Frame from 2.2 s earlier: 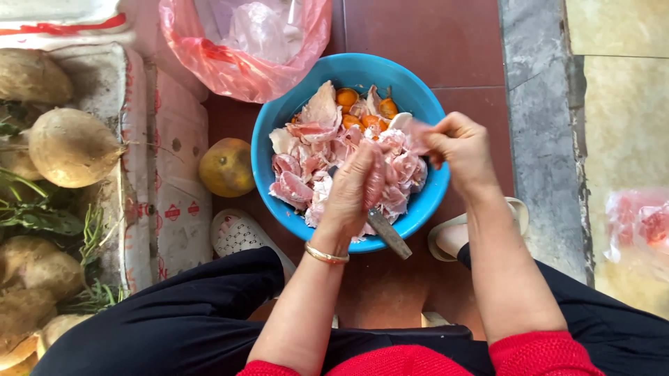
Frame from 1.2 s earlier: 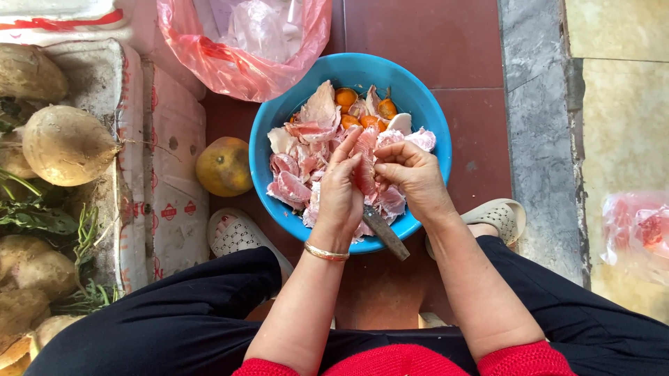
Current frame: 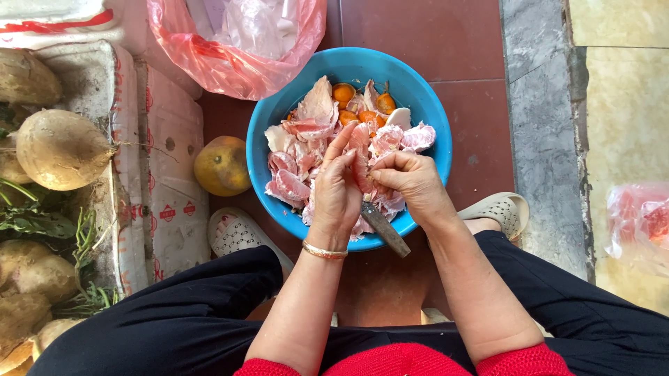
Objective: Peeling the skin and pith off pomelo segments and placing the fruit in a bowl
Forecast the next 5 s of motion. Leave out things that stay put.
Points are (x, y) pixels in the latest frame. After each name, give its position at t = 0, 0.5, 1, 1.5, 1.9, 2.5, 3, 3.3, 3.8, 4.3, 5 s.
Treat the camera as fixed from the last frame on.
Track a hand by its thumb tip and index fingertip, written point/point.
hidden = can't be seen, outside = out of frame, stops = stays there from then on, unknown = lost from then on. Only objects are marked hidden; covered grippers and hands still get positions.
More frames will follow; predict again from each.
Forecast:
knife with wooden handle: (377, 221) (377, 221) (377, 221) (377, 221) (373, 214) (417, 193) (425, 213) (433, 208) (414, 213) (406, 216) (402, 216)
pink pomelo segment: (361, 159) (362, 156) (361, 157) (375, 161) (358, 167) (356, 157) (360, 161) (364, 162) (365, 165) (367, 163) (373, 166)
left hand: (353, 154)/(347, 122) (356, 157)/(355, 128) (350, 153)/(346, 129) (335, 147)/(367, 133) (333, 141)/(348, 132) (326, 132)/(356, 139) (328, 134)/(357, 147) (333, 136)/(360, 151) (337, 137)/(364, 150) (337, 142)/(364, 159) (337, 134)/(360, 155)
right hand: (375, 175)/(373, 169) (373, 179)/(374, 176) (392, 159)/(392, 157) (382, 169)/(386, 158) (371, 232)/(372, 194) (424, 200)/(421, 184) (448, 186)/(411, 184) (427, 201)/(428, 172) (407, 233)/(404, 181) (393, 233)/(396, 184) (380, 232)/(384, 179)

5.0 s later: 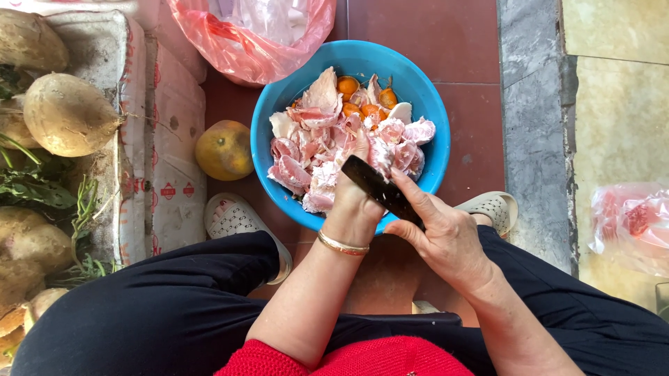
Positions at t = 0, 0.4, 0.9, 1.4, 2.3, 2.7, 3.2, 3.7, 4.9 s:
knife with wooden handle: (408, 212) (445, 205) (417, 220) (412, 207) (413, 214) (417, 201) (429, 225) (432, 216) (514, 240)
pink pomelo segment: (379, 160) (384, 167) (383, 160) (387, 161) (389, 159) (393, 163) (395, 165) (402, 155) (402, 175)
left hand: (345, 123)/(367, 148) (370, 123)/(379, 133) (365, 132)/(379, 134) (376, 132)/(384, 128) (376, 135)/(391, 127) (391, 136)/(403, 127) (385, 131)/(405, 118) (388, 145)/(396, 124) (389, 146)/(411, 128)
right hand: (384, 227)/(392, 173) (434, 188)/(429, 149) (392, 234)/(404, 176) (389, 219)/(392, 176) (386, 223)/(402, 169) (403, 215)/(402, 172) (414, 249)/(435, 178) (391, 221)/(416, 163) (485, 211)/(479, 158)

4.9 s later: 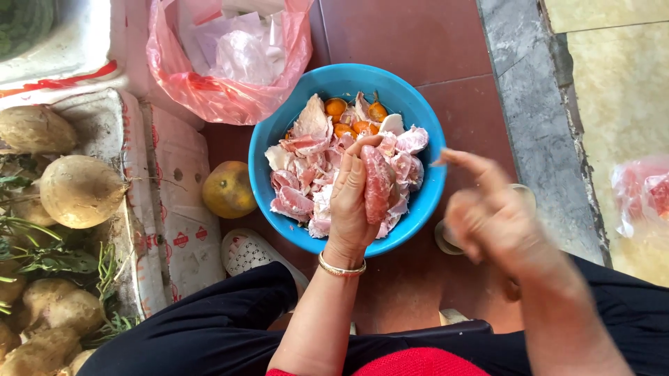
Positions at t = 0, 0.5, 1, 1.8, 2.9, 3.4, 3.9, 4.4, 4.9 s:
knife with wooden handle: (483, 230) (421, 228) (419, 213) (443, 206) (399, 229) (401, 228) (406, 213) (398, 251) (396, 216)
pink pomelo segment: (376, 184) (383, 177) (392, 177) (387, 189) (366, 183) (368, 181) (364, 182) (352, 186) (360, 186)
left hand: (355, 160)/(376, 137) (361, 163)/(368, 136) (376, 173)/(375, 143) (373, 166)/(382, 139) (339, 161)/(347, 135) (346, 164)/(353, 135) (334, 160)/(343, 133) (335, 161)/(351, 138) (335, 164)/(340, 142)
right hand: (455, 205)/(444, 153) (400, 238)/(404, 172) (393, 229)/(407, 172) (454, 208)/(434, 174) (390, 230)/(391, 170) (395, 223)/(387, 176) (399, 214)/(403, 168) (381, 215)/(389, 213) (412, 184)/(412, 182)

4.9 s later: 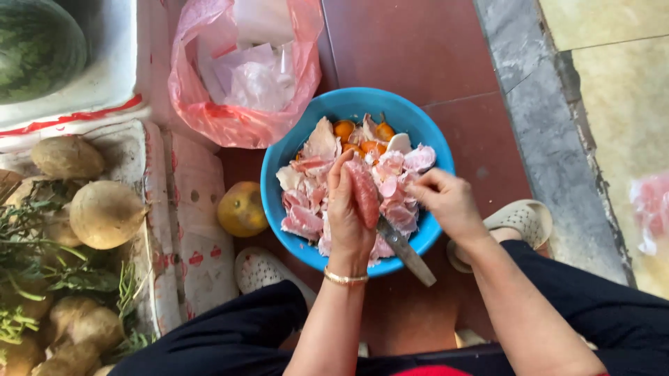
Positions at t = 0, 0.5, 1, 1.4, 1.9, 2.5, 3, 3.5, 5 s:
knife with wooden handle: (399, 245) (399, 245) (399, 245) (399, 245) (399, 245) (399, 245) (399, 245) (399, 245) (370, 249)
pink pomelo segment: (363, 193) (401, 187) outside outside outside (665, 164) hidden hidden hidden
pink pomelo segment: (313, 165) (313, 165) (313, 165) (313, 165) (313, 165) (313, 165) (313, 165) (313, 165) (335, 199)
left hand: (338, 172)/(343, 151) (349, 162)/(355, 136) (367, 173)/(337, 135) (353, 188)/(343, 159) (372, 189)/(359, 162) (373, 194)/(362, 168) (385, 189)/(375, 164) (267, 182)/(257, 166) (317, 180)/(326, 196)
right hand: (414, 191)/(414, 190) (409, 184)/(401, 161) outside outside outside (651, 170)/(657, 165) outside (487, 183)/(492, 145) (372, 261)/(364, 218)

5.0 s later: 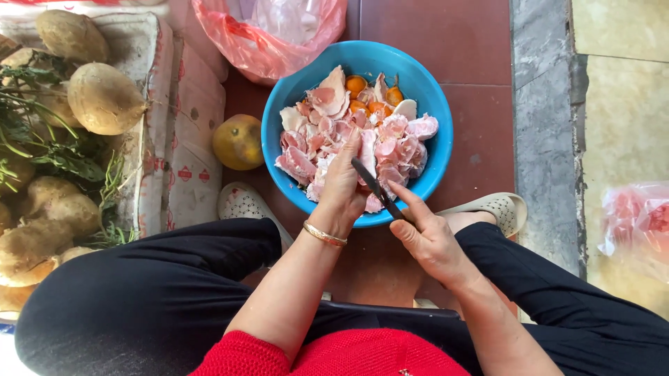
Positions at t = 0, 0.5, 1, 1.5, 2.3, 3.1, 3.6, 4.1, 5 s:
knife with wooden handle: (395, 211) (394, 207) (403, 190) (419, 184) (379, 224) stops
pink pomelo segment: (366, 157) (372, 161) (393, 173) (389, 177) (370, 164) (377, 157) (374, 159) (381, 153) (377, 157)
left hand: (355, 131)/(357, 150) (358, 138)/(359, 157) (375, 150)/(367, 169) (392, 154)/(391, 165) (358, 140)/(381, 147) (365, 139)/(372, 135) (355, 136)/(372, 142) (392, 157)/(380, 129) (379, 143)/(386, 139)
right hand: (395, 223)/(393, 181) (386, 222)/(392, 181) (386, 201)/(398, 160) (424, 178)/(404, 167) (387, 190)/(396, 175) (382, 178)/(381, 175) (390, 178)/(387, 172) (416, 172)/(410, 165) (411, 168)/(408, 179)

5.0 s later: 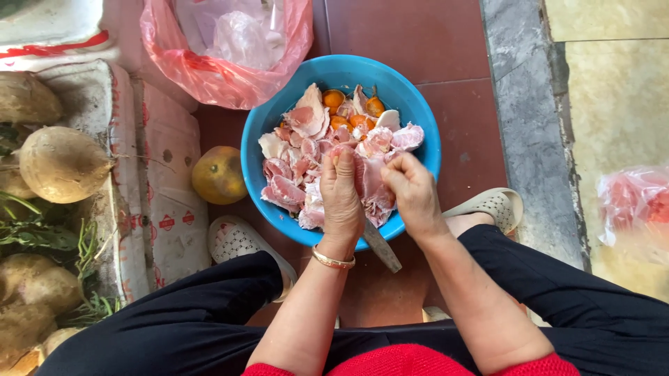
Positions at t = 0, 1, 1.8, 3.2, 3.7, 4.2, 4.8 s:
pink pomelo segment: (347, 167) (335, 155) (366, 170) (373, 178) (373, 178) (371, 181) (379, 202)
left hand: (348, 152)/(354, 145) (312, 135)/(323, 133) (361, 150)/(360, 137) (377, 161)/(373, 142) (379, 164)/(378, 146) (382, 167)/(381, 148) (394, 206)/(393, 196)
right hand: (386, 170)/(385, 181) (369, 177)/(375, 158) (385, 157)/(387, 149) (388, 155)/(386, 163) (399, 155)/(396, 168) (393, 158)/(391, 157) (388, 152)/(386, 161)

